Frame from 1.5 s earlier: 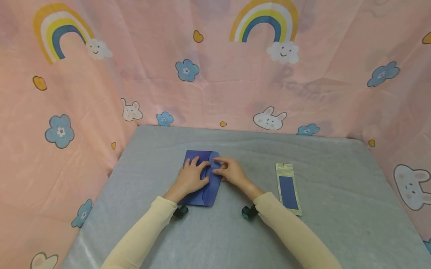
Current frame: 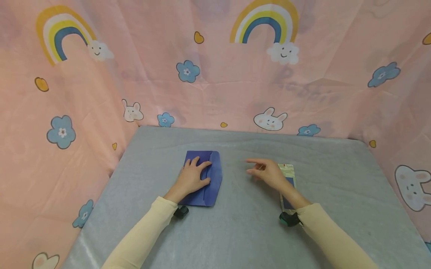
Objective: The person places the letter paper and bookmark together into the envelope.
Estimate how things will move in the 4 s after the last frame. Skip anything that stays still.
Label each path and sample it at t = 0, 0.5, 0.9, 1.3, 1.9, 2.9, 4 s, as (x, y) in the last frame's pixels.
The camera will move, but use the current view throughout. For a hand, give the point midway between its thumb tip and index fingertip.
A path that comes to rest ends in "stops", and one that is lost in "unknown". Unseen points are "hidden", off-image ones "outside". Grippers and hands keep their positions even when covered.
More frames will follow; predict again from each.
right hand: (252, 166) (260, 166) (270, 167) (281, 167) (291, 171) (289, 175) (289, 174)

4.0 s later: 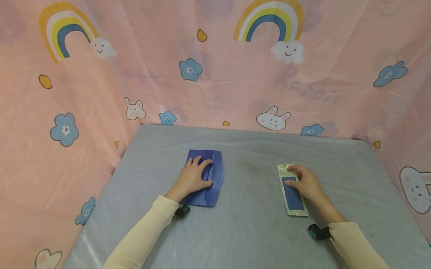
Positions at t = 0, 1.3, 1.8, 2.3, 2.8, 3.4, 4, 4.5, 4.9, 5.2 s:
blue letter paper with green patterned bookmark: (292, 191) (292, 187) (291, 187) (286, 186) (282, 186) (277, 185) (272, 184) (265, 182) (258, 182) (254, 183)
right hand: (292, 175) (291, 173) (287, 171) (285, 170) (281, 170) (277, 170) (272, 168) (265, 167) (259, 168) (254, 169)

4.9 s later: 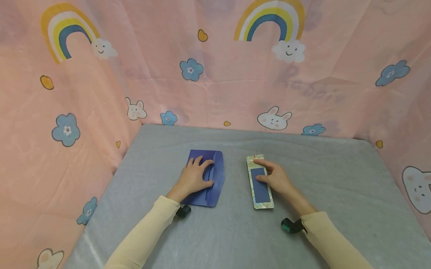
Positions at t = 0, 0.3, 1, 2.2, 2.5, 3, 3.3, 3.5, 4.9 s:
blue letter paper with green patterned bookmark: (259, 182) (255, 183) (246, 182) (238, 181) (236, 180) (230, 180) (228, 180) (226, 180) (222, 179)
right hand: (260, 168) (255, 169) (247, 168) (241, 168) (239, 167) (234, 167) (231, 168) (230, 168) (228, 166)

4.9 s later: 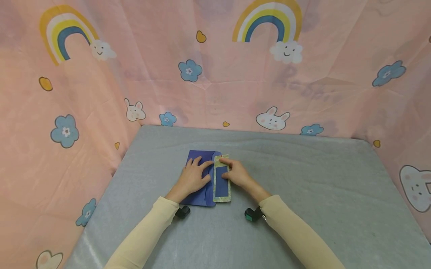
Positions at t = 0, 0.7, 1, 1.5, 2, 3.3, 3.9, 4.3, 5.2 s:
blue letter paper with green patterned bookmark: (222, 179) (218, 179) (217, 178) (215, 179) stops

